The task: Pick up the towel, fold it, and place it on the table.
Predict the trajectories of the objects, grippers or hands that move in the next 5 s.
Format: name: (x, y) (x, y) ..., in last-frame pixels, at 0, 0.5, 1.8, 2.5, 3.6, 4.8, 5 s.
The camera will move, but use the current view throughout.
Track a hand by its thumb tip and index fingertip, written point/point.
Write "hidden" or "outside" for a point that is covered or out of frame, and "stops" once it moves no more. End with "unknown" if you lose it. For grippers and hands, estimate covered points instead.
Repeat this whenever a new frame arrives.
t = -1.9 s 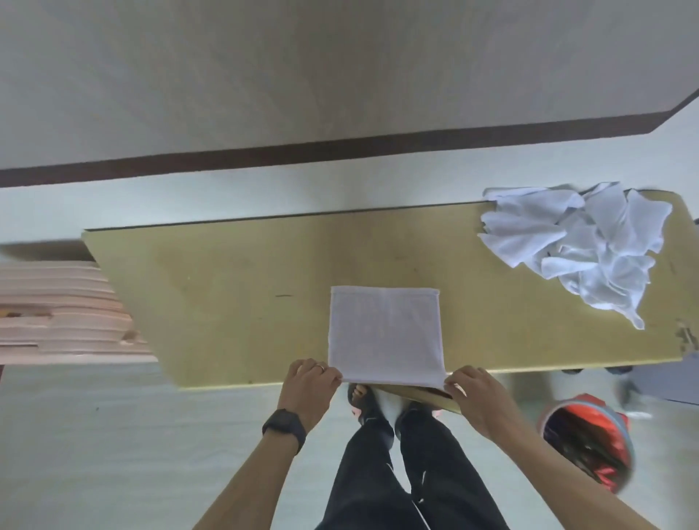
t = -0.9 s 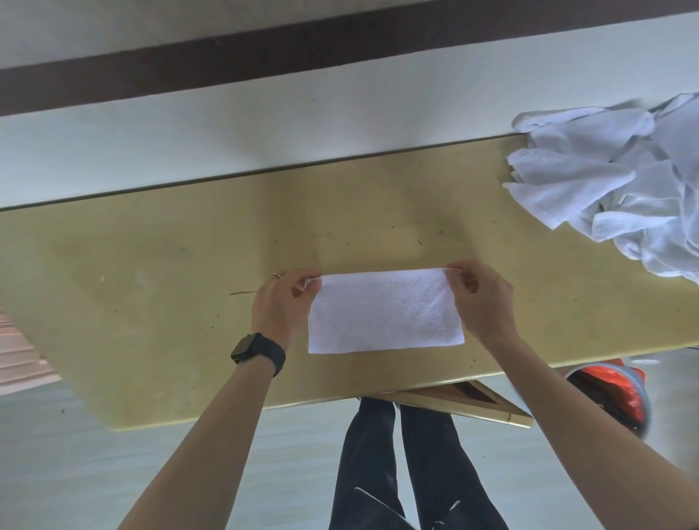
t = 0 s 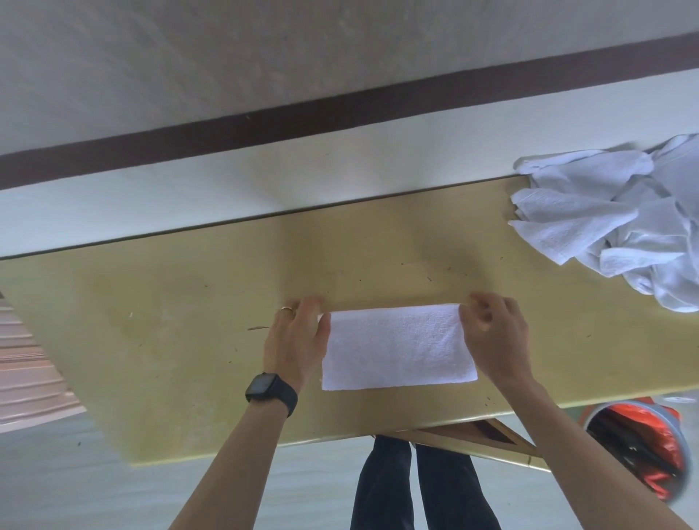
small white towel: (398, 348) (394, 345) (393, 358) (390, 333) (387, 322) stops
left hand: (323, 317)/(324, 304) (365, 350)/(357, 313) (350, 422)/(375, 415) (361, 329)/(359, 328) (350, 291)/(347, 292) (366, 320)/(342, 287) (359, 306)/(337, 304)
right hand: (467, 308)/(469, 301) (420, 344)/(439, 311) (441, 416)/(416, 401) (417, 326)/(417, 330) (420, 282)/(423, 296) (418, 311)/(433, 278) (412, 301)/(433, 291)

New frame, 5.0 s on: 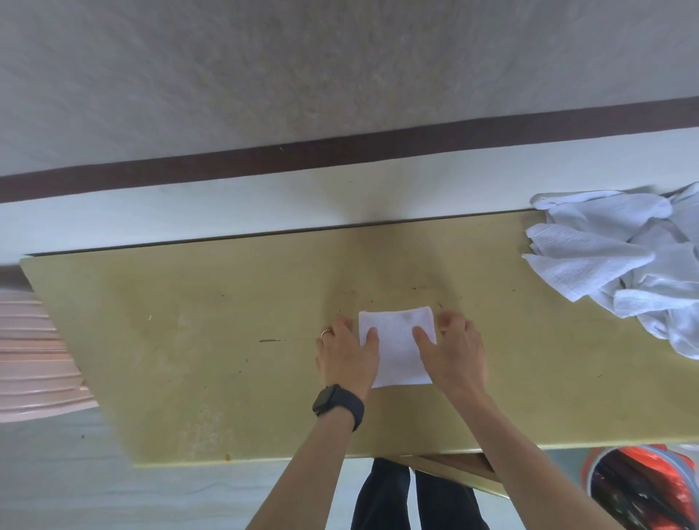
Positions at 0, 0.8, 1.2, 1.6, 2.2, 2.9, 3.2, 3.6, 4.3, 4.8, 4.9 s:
left hand: (369, 328)/(347, 324) (371, 332)/(367, 325) (344, 317)/(347, 292) unknown
right hand: (421, 328)/(443, 318) (438, 319)/(435, 319) (501, 336)/(491, 332) unknown

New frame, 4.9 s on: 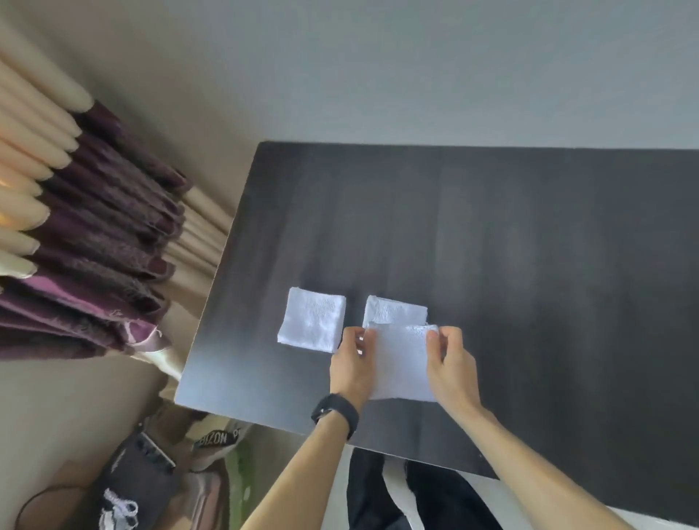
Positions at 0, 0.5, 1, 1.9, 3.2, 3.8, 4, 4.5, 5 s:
small white towel: (401, 362) (390, 309) (385, 305) (381, 316) (452, 443) hidden hidden hidden hidden
left hand: (368, 330)/(369, 336) (372, 299)/(371, 307) (369, 296)/(365, 306) (380, 324)/(377, 301) outside unknown
right hand: (434, 332)/(433, 340) (427, 313)/(427, 320) (422, 308)/(425, 317) (408, 335)/(422, 312) outside unknown

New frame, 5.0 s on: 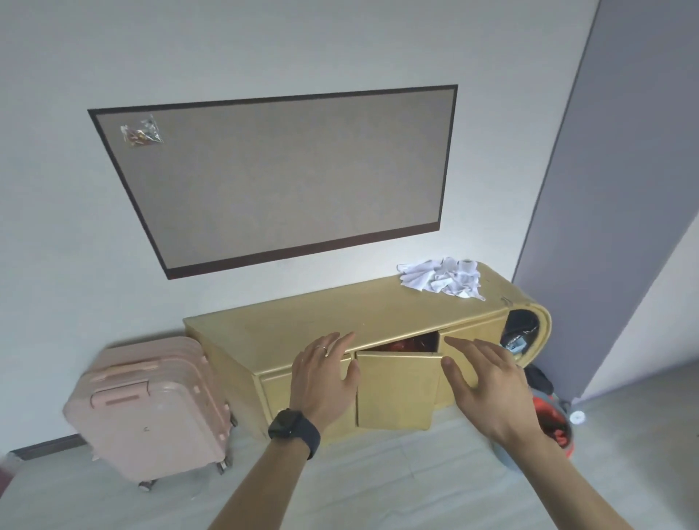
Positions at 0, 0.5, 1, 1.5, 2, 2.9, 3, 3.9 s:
small white towel: (417, 280) (417, 280) (417, 280) (425, 278) (414, 266) (377, 269) (375, 272) (359, 276)
left hand: (353, 360)/(354, 330) (371, 292)/(370, 280) (375, 279)/(371, 275) (376, 295)/(370, 291) (374, 289)/(369, 286) (360, 266)/(360, 271) (354, 267)/(354, 273) (337, 285)/(339, 285)
right hand: (446, 361)/(446, 343) (419, 286)/(420, 277) (411, 270)/(412, 268) (400, 276)/(405, 274) (409, 256)/(409, 258) (390, 249)/(388, 249) (392, 252)/(391, 251) (390, 275)/(389, 275)

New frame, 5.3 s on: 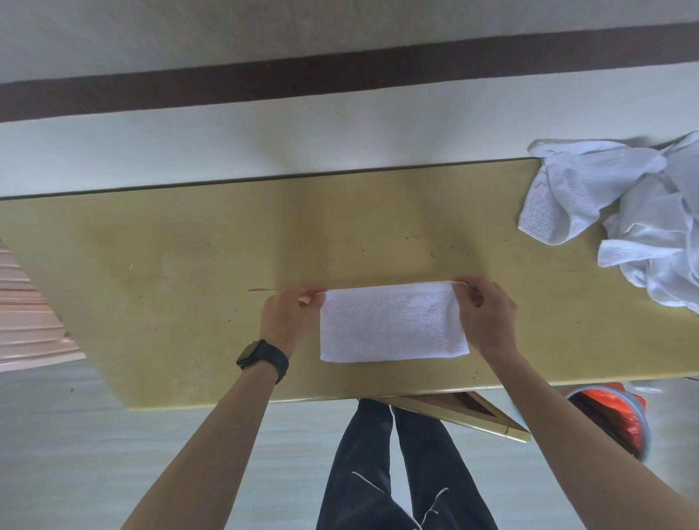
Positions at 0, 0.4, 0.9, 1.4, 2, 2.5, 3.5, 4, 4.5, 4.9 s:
small white towel: (392, 322) (393, 322) (392, 321) (386, 312) (388, 292) (380, 327) (378, 293) stops
left hand: (319, 292)/(327, 288) (321, 294)/(325, 291) (364, 327)/(356, 295) (363, 328)/(354, 299) (364, 377)/(361, 340) (337, 392)/(358, 382) (347, 268)/(348, 279) (344, 267)/(345, 278) (360, 295)/(349, 267) (370, 300)/(355, 262)
right hand: (462, 287)/(454, 282) (459, 283)/(456, 282) (427, 316)/(438, 294) (409, 303)/(430, 271) (404, 360)/(410, 326) (432, 385)/(411, 375) (411, 260)/(410, 272) (407, 262)/(413, 270) (402, 291)/(409, 273) (391, 292)/(405, 259)

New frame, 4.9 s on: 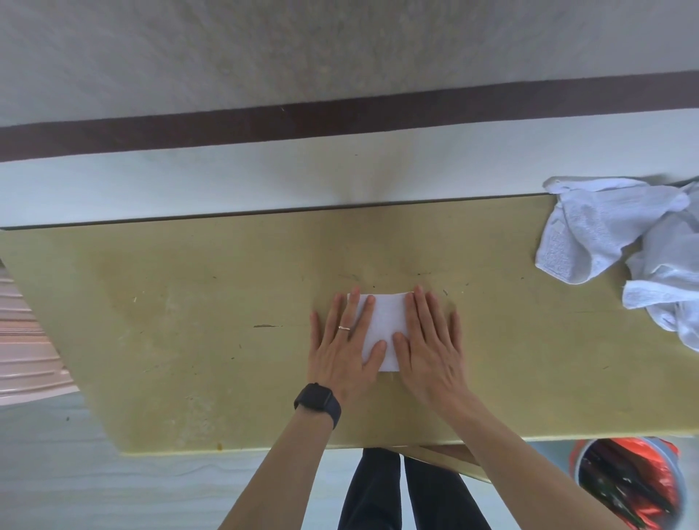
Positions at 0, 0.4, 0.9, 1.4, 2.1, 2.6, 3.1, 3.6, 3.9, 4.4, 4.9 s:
small white towel: (386, 331) (386, 329) (394, 330) (390, 361) hidden hidden hidden hidden hidden hidden hidden
left hand: (380, 340)/(364, 299) (359, 324)/(335, 317) (366, 320)/(352, 302) (274, 315)/(291, 339) unknown
right hand: (402, 332)/(417, 296) (409, 321)/(437, 309) (417, 317)/(424, 311) (494, 290)/(484, 313) unknown

